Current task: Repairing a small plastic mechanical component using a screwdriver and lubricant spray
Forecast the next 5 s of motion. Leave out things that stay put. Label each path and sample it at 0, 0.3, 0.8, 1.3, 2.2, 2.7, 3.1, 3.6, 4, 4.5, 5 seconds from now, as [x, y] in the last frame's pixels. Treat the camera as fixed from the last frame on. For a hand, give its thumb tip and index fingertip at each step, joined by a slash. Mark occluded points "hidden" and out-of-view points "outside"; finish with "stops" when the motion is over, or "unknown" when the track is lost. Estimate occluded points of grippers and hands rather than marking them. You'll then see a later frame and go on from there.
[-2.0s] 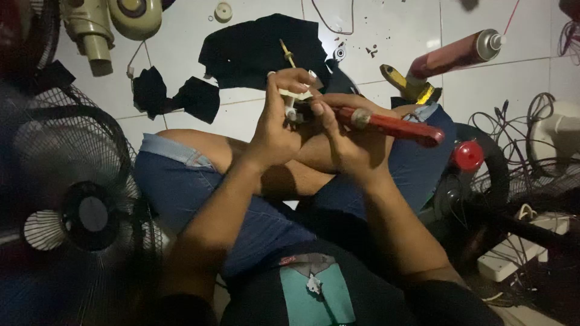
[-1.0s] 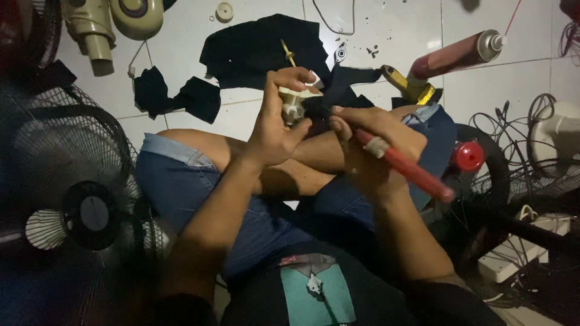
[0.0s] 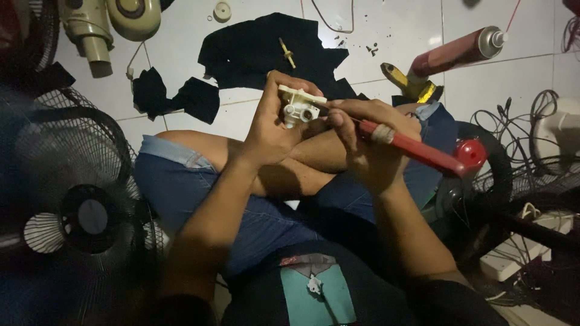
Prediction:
white plastic gearbox housing: [299, 106] [301, 108] [299, 107] [294, 106] [290, 105] [291, 102] [287, 98] [307, 119] stops
red-handled knife: [385, 135] [366, 148] [342, 164] [340, 159] [330, 159] [401, 151] [428, 107] [420, 116] [397, 119] [393, 126] [395, 122]
left hand: [323, 123]/[303, 90] [331, 128]/[307, 95] [319, 127]/[298, 94] [314, 128]/[287, 96] [305, 123]/[285, 91] [318, 115]/[283, 86] [326, 104]/[274, 80] [331, 149]/[317, 109] [330, 140]/[319, 108] [332, 133]/[317, 103] [335, 137]/[321, 105]
right hand: [328, 111]/[331, 109] [314, 114]/[326, 111] [297, 116]/[317, 121] [303, 119]/[309, 118] [292, 120]/[295, 117] [371, 111]/[370, 107] [395, 75]/[388, 74] [343, 108]/[353, 99] [330, 109]/[337, 102] [327, 106]/[336, 101] [323, 101]/[339, 107]

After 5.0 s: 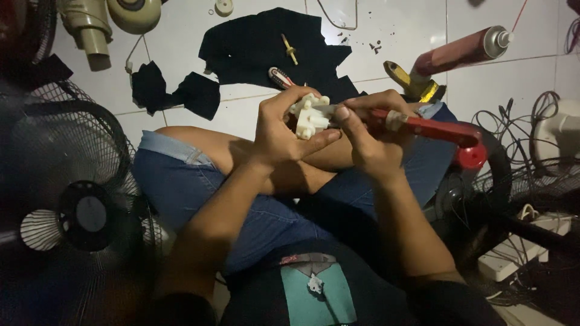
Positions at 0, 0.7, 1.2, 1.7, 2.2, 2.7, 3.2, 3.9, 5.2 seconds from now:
white plastic gearbox housing: [312, 115] [295, 92] [296, 89] [297, 95] [292, 90] [301, 103] [309, 112] [304, 133] [304, 140]
red-handled knife: [399, 122] [336, 61] [332, 69] [329, 76] [326, 82] [396, 86] [364, 85] [354, 92] [388, 110]
black cloth rag: [339, 90] [339, 90] [339, 90] [339, 90] [326, 116] [354, 118] [340, 123] [332, 126] hidden
left hand: [338, 136]/[324, 104] [321, 107]/[304, 77] [318, 106]/[299, 70] [321, 115]/[302, 75] [315, 109]/[295, 70] [316, 122]/[309, 81] [310, 132]/[317, 91] [304, 147]/[313, 118] [293, 151]/[320, 97]
right hand: [327, 99]/[342, 106] [339, 88]/[338, 90] [296, 125]/[295, 113] [307, 120]/[298, 114] [340, 108]/[341, 105] [334, 120]/[346, 112] [322, 110]/[329, 95] [327, 123]/[339, 129] [326, 110]/[336, 118]

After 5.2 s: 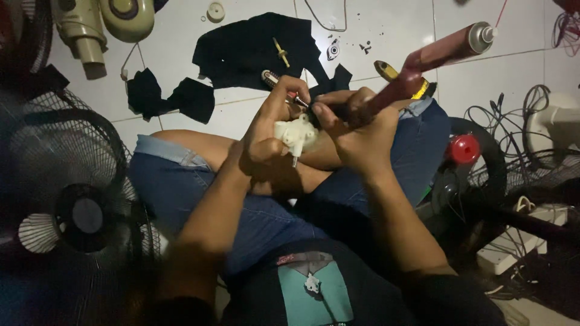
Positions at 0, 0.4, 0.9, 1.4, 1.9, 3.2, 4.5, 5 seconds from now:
white plastic gearbox housing: [295, 135] [289, 132] [288, 137] [292, 125] [291, 133] [300, 136] [308, 125] [308, 124]
red-handled knife: [376, 102] [366, 140] [343, 98] [366, 137] [362, 132] [389, 85] [376, 177] [353, 188]
black cloth rag: [328, 89] [327, 95] [311, 100] [315, 96] [316, 102] [309, 111] [308, 96] [315, 95]
left hand: [285, 146]/[310, 92] [285, 149]/[300, 93] [287, 158]/[295, 111] [294, 144]/[298, 98] [290, 152]/[294, 110] [301, 160]/[316, 105] [320, 134]/[308, 116] [325, 132]/[310, 114]
right hand: [315, 105]/[326, 112] [317, 131]/[347, 132] [309, 140]/[331, 141] [318, 125]/[325, 109] [308, 128]/[335, 139] [320, 110]/[324, 107] [326, 136]/[333, 134] [315, 156]/[324, 142]

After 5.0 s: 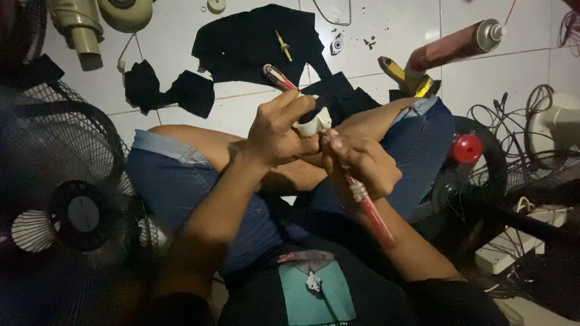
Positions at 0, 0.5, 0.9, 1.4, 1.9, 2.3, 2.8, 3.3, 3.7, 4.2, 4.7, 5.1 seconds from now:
white plastic gearbox housing: [313, 122] [312, 122] [312, 122] [313, 122] [314, 120] [314, 119] [307, 143] [312, 152] [302, 143] [298, 150] [308, 141] [307, 138]
red-handled knife: [358, 190] [361, 190] [358, 189] [360, 188] [355, 188] [354, 188] [414, 153] [405, 137] [383, 193] [411, 162] [418, 148] [419, 170]
black cloth rag: [333, 100] [333, 99] [333, 99] [334, 99] [336, 98] [337, 98] [332, 111] [331, 114] [330, 110] [328, 110] [336, 104] [333, 105]
left hand: [330, 131]/[315, 113] [327, 131]/[313, 110] [328, 130]/[313, 113] [326, 129]/[313, 112] [327, 122]/[314, 110] [320, 123]/[314, 110] [318, 154]/[310, 131] [317, 163]/[315, 140] [309, 157]/[302, 132] [307, 163]/[297, 139] [313, 159]/[313, 134] [318, 156]/[313, 128]
right hand: [319, 156]/[330, 141] [318, 163]/[320, 143] [322, 157]/[325, 139] [322, 154]/[328, 138] [321, 147]/[329, 133] [316, 147]/[323, 137] [344, 138]/[358, 131] [334, 144]/[347, 141] [325, 158]/[334, 156] [339, 154]/[353, 142] [344, 131]/[358, 127] [345, 149]/[361, 140]

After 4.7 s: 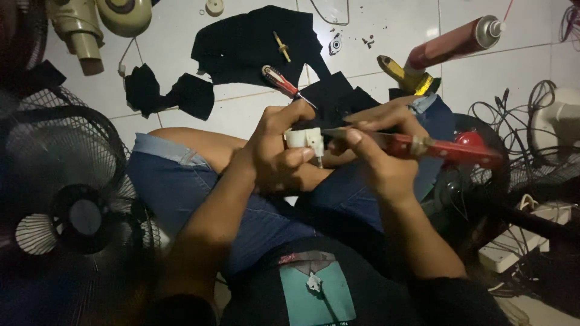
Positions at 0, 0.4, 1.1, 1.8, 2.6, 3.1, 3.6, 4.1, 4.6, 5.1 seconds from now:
white plastic gearbox housing: [305, 141] [304, 138] [314, 136] [310, 130] [311, 130] [311, 127] [311, 127] [308, 127] [314, 136] [314, 129]
red-handled knife: [414, 146] [416, 168] [410, 161] [357, 198] [363, 196] [352, 202] [357, 201] [348, 200] [354, 191] [419, 159]
left hand: [310, 159]/[310, 134] [315, 155]/[310, 128] [328, 144]/[312, 126] [325, 133]/[310, 120] [326, 131]/[308, 119] [319, 124]/[308, 118] [322, 129]/[309, 117] [320, 123]/[307, 116] [332, 135]/[317, 124] [330, 136]/[311, 120]
right hand: [340, 131]/[354, 126] [342, 148]/[358, 139] [341, 136]/[357, 129] [315, 157]/[324, 144] [320, 164]/[325, 153] [316, 166]/[320, 155] [315, 163]/[318, 150] [317, 161]/[319, 153] [347, 197]/[327, 149] [368, 118]/[386, 112]

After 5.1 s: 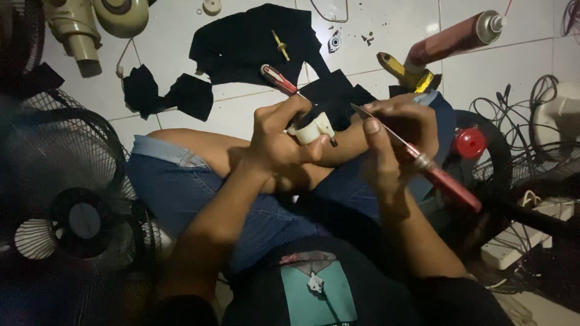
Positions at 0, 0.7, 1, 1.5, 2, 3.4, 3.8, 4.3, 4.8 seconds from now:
white plastic gearbox housing: [313, 129] [309, 129] [313, 125] [303, 100] [302, 94] [291, 85] [286, 85] [290, 86] [293, 93]
red-handled knife: [419, 158] [372, 118] [366, 112] [424, 100] [406, 107] [349, 131] [427, 126] [359, 155] [355, 156]
black cloth rag: [332, 101] [333, 96] [335, 95] [352, 104] [341, 108] [327, 112] [329, 121] [317, 116] [321, 122]
left hand: [329, 136]/[310, 120] [319, 135]/[314, 122] [324, 126]/[321, 125] [288, 74]/[319, 83] [281, 71]/[319, 81] [320, 109]/[307, 83] [308, 97]/[303, 88] [312, 98]/[309, 86] [306, 113]/[309, 81]
right hand: [367, 118]/[386, 111] [327, 114]/[317, 102] [331, 112]/[323, 111] [386, 83]/[375, 84] [360, 94]/[352, 93] [321, 117]/[315, 108] [399, 113]/[368, 109] [336, 134]/[324, 120] [336, 152]/[316, 123]

